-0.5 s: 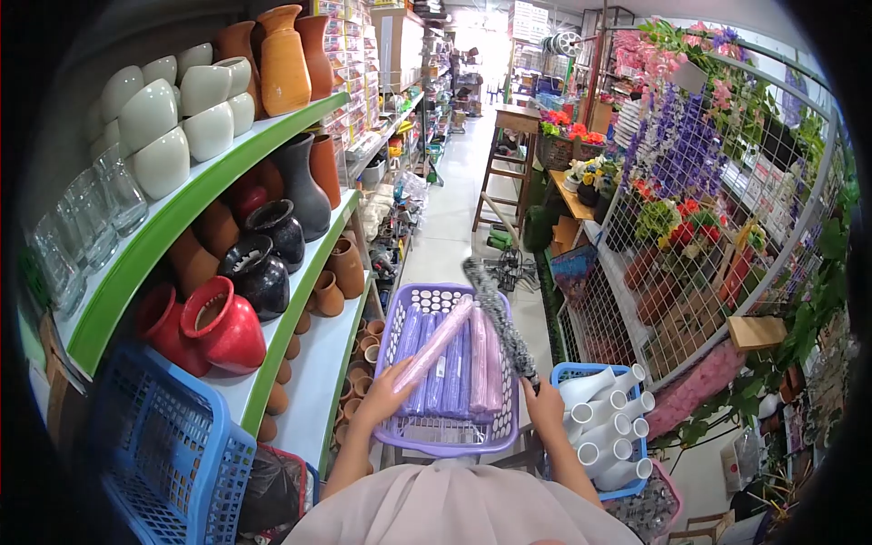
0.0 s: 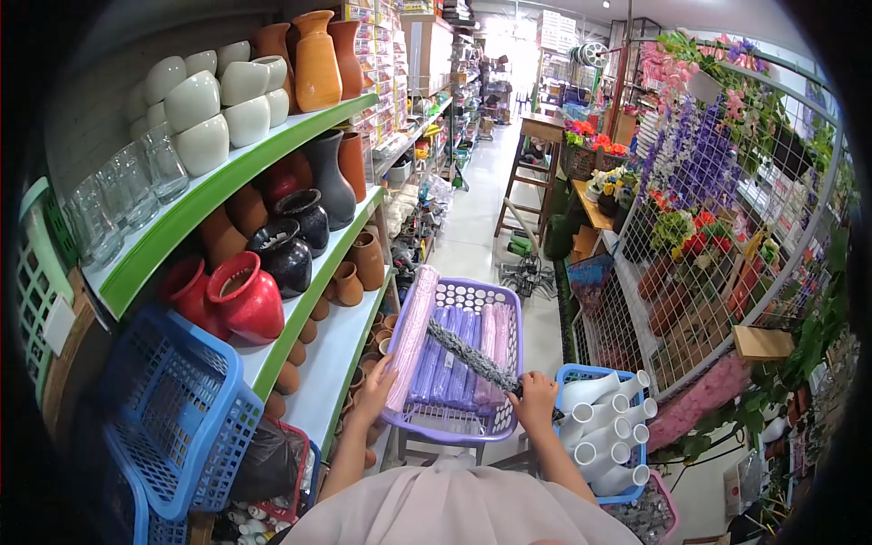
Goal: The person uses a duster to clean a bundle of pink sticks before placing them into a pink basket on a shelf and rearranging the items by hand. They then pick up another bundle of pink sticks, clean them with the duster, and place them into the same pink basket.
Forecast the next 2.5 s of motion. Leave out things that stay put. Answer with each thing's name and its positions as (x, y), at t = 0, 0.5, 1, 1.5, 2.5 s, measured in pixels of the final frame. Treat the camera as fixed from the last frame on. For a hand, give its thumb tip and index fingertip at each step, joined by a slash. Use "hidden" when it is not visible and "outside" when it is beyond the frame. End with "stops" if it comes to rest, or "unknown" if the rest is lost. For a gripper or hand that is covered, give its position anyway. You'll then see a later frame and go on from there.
wrapped bundle of pink sticks: (411, 338) (434, 390) outside hidden hidden
left hand: (395, 372)/(394, 354) (427, 449)/(412, 413) outside unknown
right hand: (509, 395)/(523, 382) (506, 432)/(512, 418) (448, 538)/(432, 490) unknown

